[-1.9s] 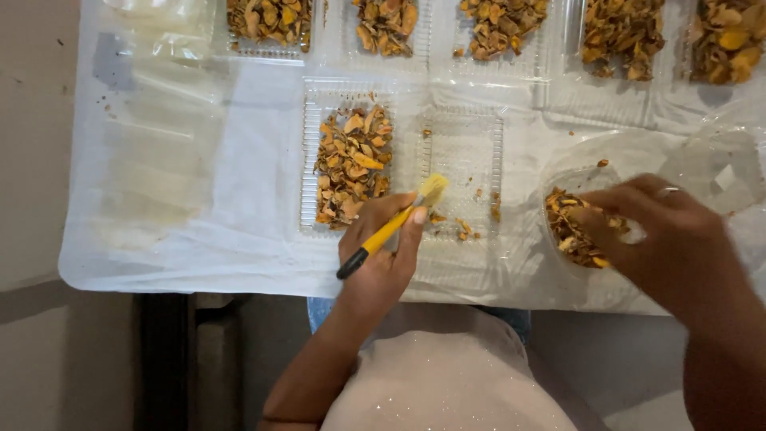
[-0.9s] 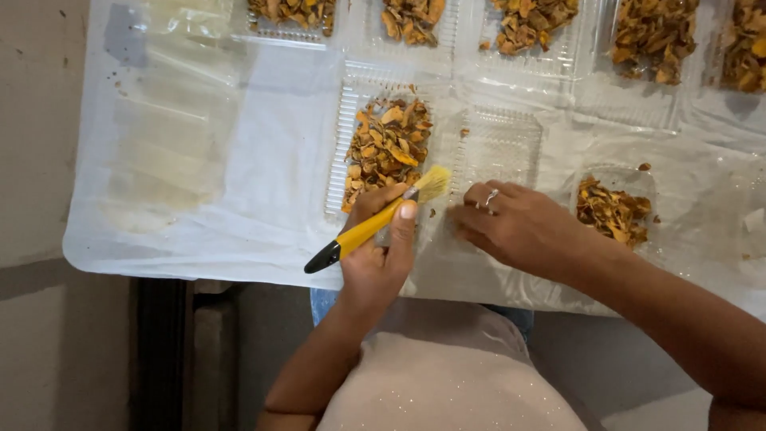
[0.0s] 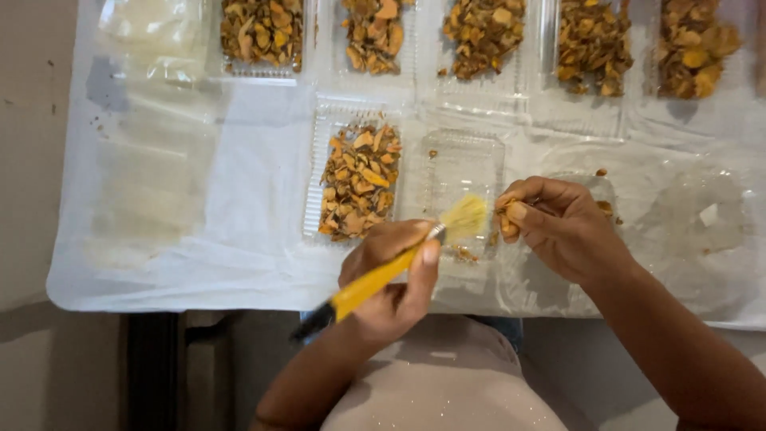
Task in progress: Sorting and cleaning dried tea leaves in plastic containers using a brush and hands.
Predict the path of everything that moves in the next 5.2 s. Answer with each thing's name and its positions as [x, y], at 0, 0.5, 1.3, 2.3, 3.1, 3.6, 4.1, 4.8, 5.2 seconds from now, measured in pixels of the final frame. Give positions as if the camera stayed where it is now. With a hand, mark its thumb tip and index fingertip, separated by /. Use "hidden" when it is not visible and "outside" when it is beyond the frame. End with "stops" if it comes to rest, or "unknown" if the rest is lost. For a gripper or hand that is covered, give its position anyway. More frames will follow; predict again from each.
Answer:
yellow paintbrush with black tip: [389, 271] [375, 252] [388, 250] [390, 254] [407, 254] [438, 259] [362, 252] [353, 248] [385, 257]
orange dried leaf piece: [509, 223] [608, 226] hidden hidden hidden hidden hidden hidden hidden
left hand: [430, 251]/[421, 229] [410, 233]/[406, 218] [415, 237]/[403, 220] [418, 230]/[410, 224] [444, 248]/[439, 230] [460, 248]/[456, 236] [394, 233]/[386, 220] [383, 226]/[373, 219] [422, 234]/[412, 217]
right hand: [518, 212]/[503, 204] [616, 230]/[616, 224] [490, 251]/[505, 221] [459, 254]/[465, 244] [516, 210]/[506, 201] [520, 209]/[507, 201] [595, 225]/[612, 223] [436, 162]/[445, 161] [469, 207]/[469, 213]

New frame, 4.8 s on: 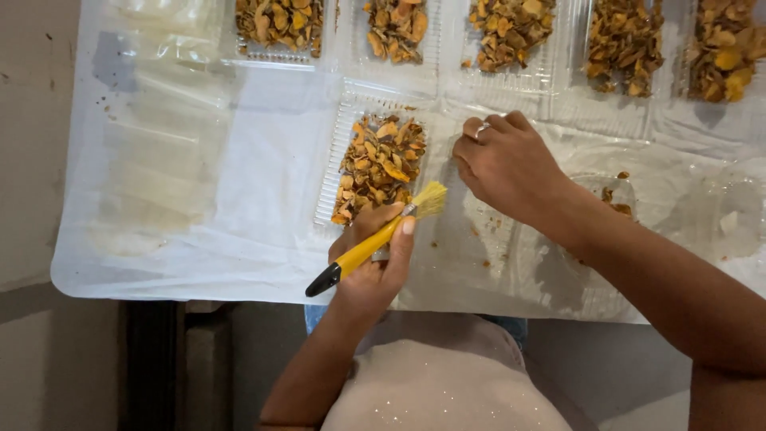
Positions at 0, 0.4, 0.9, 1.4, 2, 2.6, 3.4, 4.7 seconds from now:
yellow paintbrush with black tip: [376, 242] [411, 253] [406, 255] [409, 250] [409, 289] [414, 270] [394, 258] [372, 276]
left hand: [407, 221]/[397, 213] [449, 230]/[441, 212] [439, 237]/[428, 220] [440, 234]/[428, 218] [440, 275]/[427, 292] [447, 252]/[441, 242] [428, 239]/[419, 229] [403, 252]/[391, 239]
right hand: [456, 155]/[465, 154] [498, 204]/[497, 211] [573, 238]/[568, 225] [507, 228]/[494, 223] [514, 222]/[511, 218] [601, 264]/[607, 259] [472, 230]/[484, 234] [495, 268]/[481, 266]

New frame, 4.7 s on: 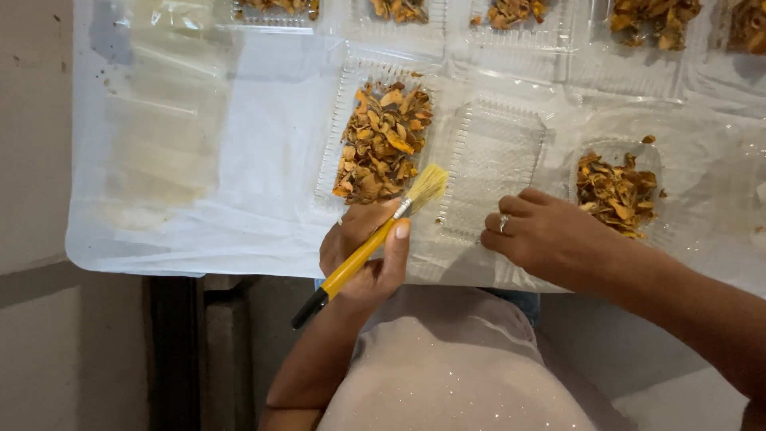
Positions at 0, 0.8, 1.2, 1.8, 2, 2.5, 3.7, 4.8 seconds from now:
yellow paintbrush with black tip: [369, 249] [367, 265] [338, 140] [395, 198] [387, 215] [345, 242] [350, 175] [311, 158]
rectangular clear clamshell container of dried leaves: [416, 148] [416, 148] [416, 148] [377, 181] [366, 187] [356, 200] [410, 167] [413, 142]
round clear clamshell container of dried leaves: [634, 193] [634, 193] [634, 193] [630, 198] [632, 219] [675, 283] [726, 186] [727, 168]
left hand: [401, 224]/[388, 211] [397, 245]/[392, 234] [330, 158]/[338, 140] [391, 205]/[380, 187] [383, 221]/[379, 200] [320, 229]/[345, 228] [366, 168]/[379, 176] [357, 120]/[346, 93]
right hand: [503, 243]/[487, 240] [636, 195]/[652, 188] [668, 224]/[668, 203] [701, 217]/[749, 191] [717, 222]/[740, 194] [732, 238]/[728, 210] [685, 201]/[659, 174] [476, 115]/[475, 89]

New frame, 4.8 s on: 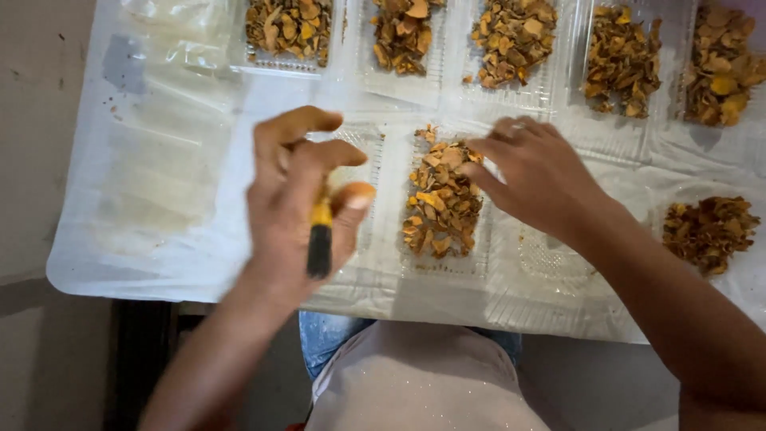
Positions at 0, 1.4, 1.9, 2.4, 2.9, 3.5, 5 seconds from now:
yellow paintbrush with black tip: [321, 210] [411, 281] [368, 245] [359, 254] [406, 264] [366, 258] [389, 258]
broad orange dried leaf piece: [454, 157] [521, 181] [566, 264] stops
left hand: [367, 181]/[356, 151] [449, 240]/[446, 232] [407, 228]/[387, 212] [398, 231]/[379, 220] [450, 248]/[441, 236] [398, 234]/[387, 225] [424, 230]/[428, 233]
right hand: [469, 167]/[468, 143] [540, 192]/[535, 173] [596, 236]/[586, 215] [469, 184]/[480, 186] [506, 208]/[500, 203] [517, 241]/[513, 224] [533, 221]/[523, 221]

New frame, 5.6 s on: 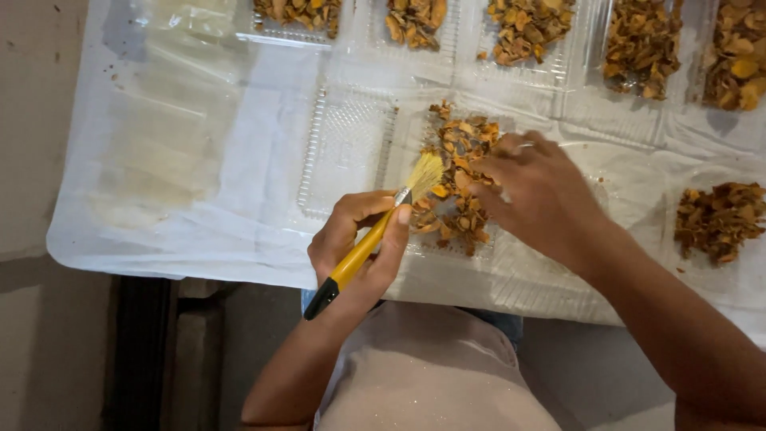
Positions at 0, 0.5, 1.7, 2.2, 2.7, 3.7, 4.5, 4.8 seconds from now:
yellow paintbrush with black tip: [372, 238] [386, 241] [388, 239] [417, 251] [411, 247] [418, 245] [389, 227] [379, 236]
small orange dried leaf piece: hidden hidden hidden [498, 176] [530, 188] [555, 221] stops
left hand: [405, 217]/[389, 205] [423, 215]/[406, 208] [420, 216]/[406, 207] [449, 235]/[436, 220] [443, 215]/[437, 207] [451, 217]/[444, 222] [417, 202]/[404, 200] [410, 209]/[392, 206]
right hand: [471, 187]/[474, 164] [485, 195]/[482, 160] [492, 182]/[503, 177] [505, 180]/[497, 176] [545, 190]/[544, 198] [507, 177]/[504, 166] [567, 211]/[573, 197] [486, 166]/[483, 154]

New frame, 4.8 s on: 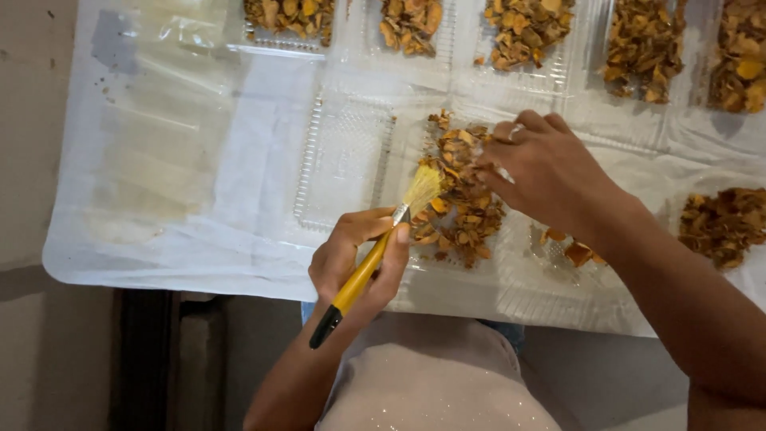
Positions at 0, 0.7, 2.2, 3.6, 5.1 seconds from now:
yellow paintbrush with black tip: [375, 257] [433, 271] [435, 265] [389, 258] [427, 281]
left hand: [406, 230]/[387, 227] [461, 248]/[444, 241] [464, 245]/[453, 234] [426, 226]/[426, 233] [454, 255]/[447, 253]
right hand: [484, 176]/[481, 163] [525, 200]/[509, 190] [535, 190]/[525, 197] [568, 220]/[553, 209] [552, 197]/[554, 190]

